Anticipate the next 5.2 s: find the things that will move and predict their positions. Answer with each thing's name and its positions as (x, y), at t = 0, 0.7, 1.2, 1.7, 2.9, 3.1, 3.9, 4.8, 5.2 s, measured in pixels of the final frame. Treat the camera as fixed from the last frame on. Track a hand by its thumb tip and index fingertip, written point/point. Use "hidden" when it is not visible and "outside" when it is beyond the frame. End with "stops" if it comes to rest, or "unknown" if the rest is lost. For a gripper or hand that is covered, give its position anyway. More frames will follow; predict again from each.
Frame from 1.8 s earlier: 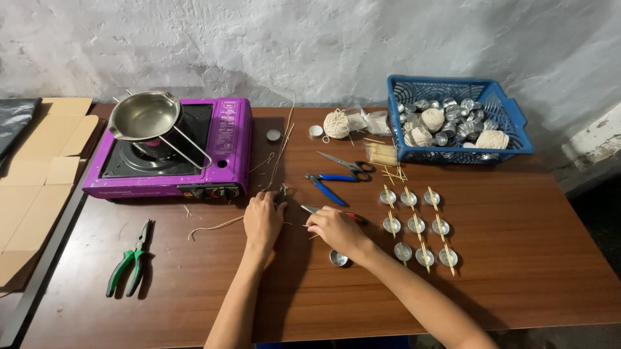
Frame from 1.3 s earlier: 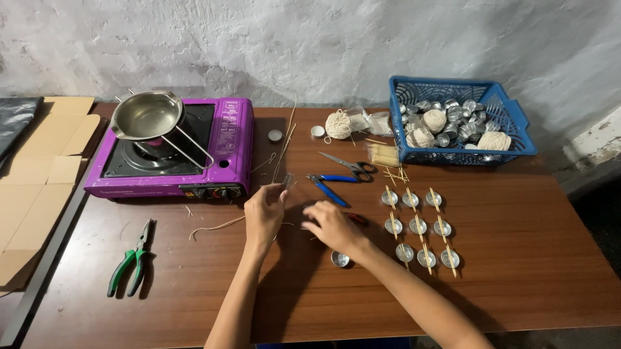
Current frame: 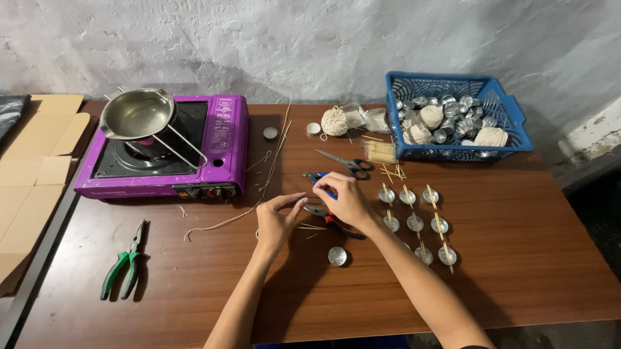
blue-handled wire cutters: (323, 182) (323, 182) (324, 177) (331, 173) (310, 208) stops
bent metal wire: (310, 198) (306, 195) (304, 192) (298, 189) (297, 184) (297, 184) (299, 187) stops
left hand: (308, 200)/(306, 193) (298, 196)/(294, 188) (297, 195)/(288, 190) (292, 191)/(284, 190) (290, 188)/(284, 197) (290, 188)/(285, 197) (290, 189)/(287, 191) stops
right hand: (316, 189)/(315, 189) (333, 205)/(336, 181) (331, 193)/(337, 183) (333, 184)/(342, 183) (318, 207)/(303, 209) (316, 207)/(302, 214) (315, 215)/(310, 210) (315, 213)/(311, 209) (314, 214)/(310, 220)

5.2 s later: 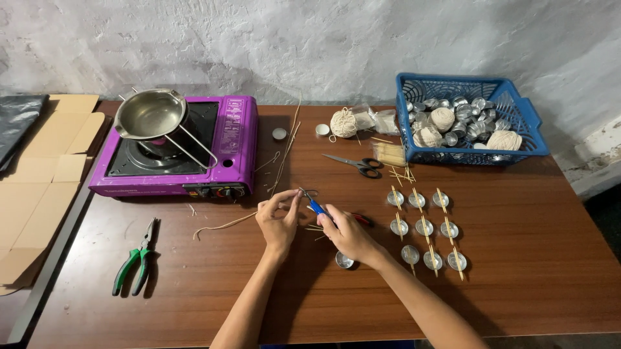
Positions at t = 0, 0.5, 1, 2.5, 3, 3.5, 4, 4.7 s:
blue-handled wire cutters: (317, 207) (315, 208) (318, 203) (338, 194) (338, 183) stops
bent metal wire: (308, 193) (307, 192) (306, 190) (299, 193) stops
left hand: (301, 193)/(298, 192) (299, 193)/(297, 192) (299, 193)/(297, 191) (298, 198)/(300, 191) (301, 212)/(296, 211) (303, 213)/(297, 206) (299, 210)/(295, 206) (298, 212)/(294, 208)
right hand: (322, 216)/(318, 222) (319, 217)/(314, 224) (318, 213)/(320, 197) (337, 207)/(335, 194) (335, 193)/(342, 173) (330, 195)/(332, 179) (311, 214)/(313, 211) (302, 218)/(311, 211)

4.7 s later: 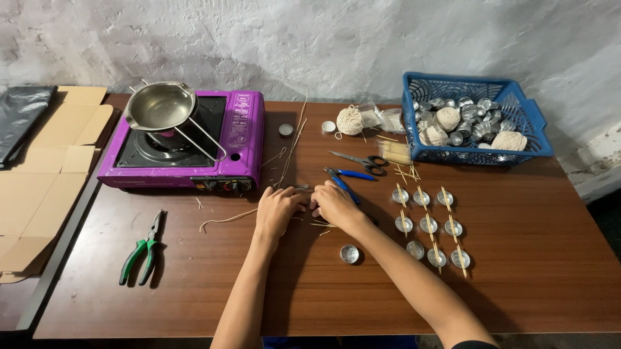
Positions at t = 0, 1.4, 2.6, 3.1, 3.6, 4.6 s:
pair of toothpicks: (323, 224) (323, 224) (323, 224) (323, 224) (318, 217) (341, 208)
left hand: (304, 208)/(301, 204) (299, 210)/(297, 206) (315, 205)/(310, 200) (310, 197)/(310, 193) (307, 199)/(308, 196) (347, 209)/(346, 201)
right hand: (308, 214)/(317, 208) (315, 218)/(315, 207) (330, 204)/(328, 199) (331, 227)/(334, 223) (331, 221)/(332, 221) (338, 220)/(341, 218)

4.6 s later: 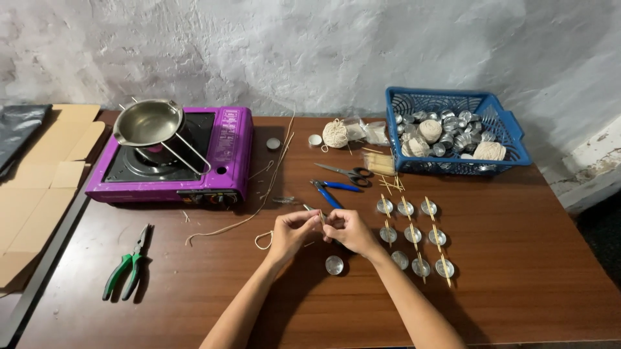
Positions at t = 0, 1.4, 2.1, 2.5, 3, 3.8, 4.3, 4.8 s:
right hand: (320, 229)/(323, 227) (325, 218)/(322, 214) (326, 217)/(325, 209) (328, 215)/(326, 209) (326, 216)/(325, 211) stops

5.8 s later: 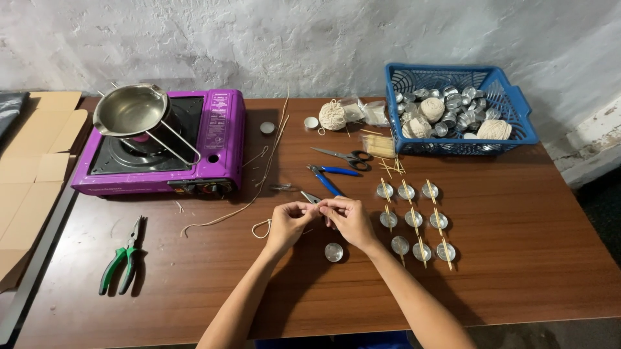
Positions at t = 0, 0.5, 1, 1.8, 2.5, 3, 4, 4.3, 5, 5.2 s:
left hand: (322, 207)/(319, 205) (322, 212)/(319, 208) (322, 213)/(319, 210) (316, 211)/(314, 209) (321, 209)/(322, 210) (322, 209)/(323, 206) (321, 203)/(310, 194) (318, 209)/(303, 199) (318, 210)/(301, 202) (315, 209)/(295, 202)

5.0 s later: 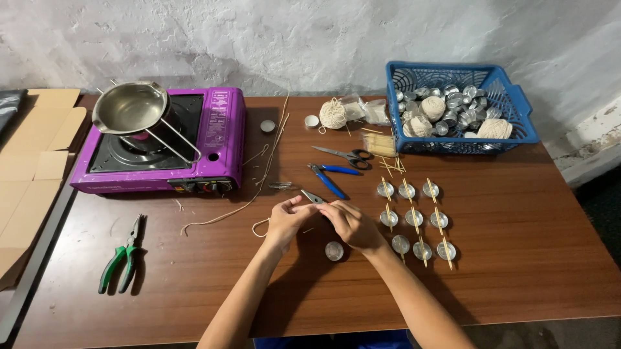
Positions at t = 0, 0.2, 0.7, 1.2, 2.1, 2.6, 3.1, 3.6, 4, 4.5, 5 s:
pair of toothpicks: (316, 207) (317, 205) (319, 205) (320, 200) (311, 196) (308, 197) (299, 188) stops
left hand: (318, 208)/(301, 200) (315, 207)/(295, 200) (319, 207)/(297, 200) (323, 204)/(312, 192) (316, 199)/(307, 185) (312, 200)/(295, 187) (300, 194)/(283, 183) (299, 197)/(286, 183) (300, 192)/(292, 180) (298, 190)/(299, 189) (299, 189)/(299, 191)
right hand: (320, 211)/(319, 205) (321, 209)/(320, 201) (322, 209)/(323, 191) (323, 203)/(325, 190) (314, 208)/(323, 188) (332, 229)/(340, 218) (344, 214)/(343, 216) (338, 215)/(337, 216) (333, 218)/(336, 222) stops

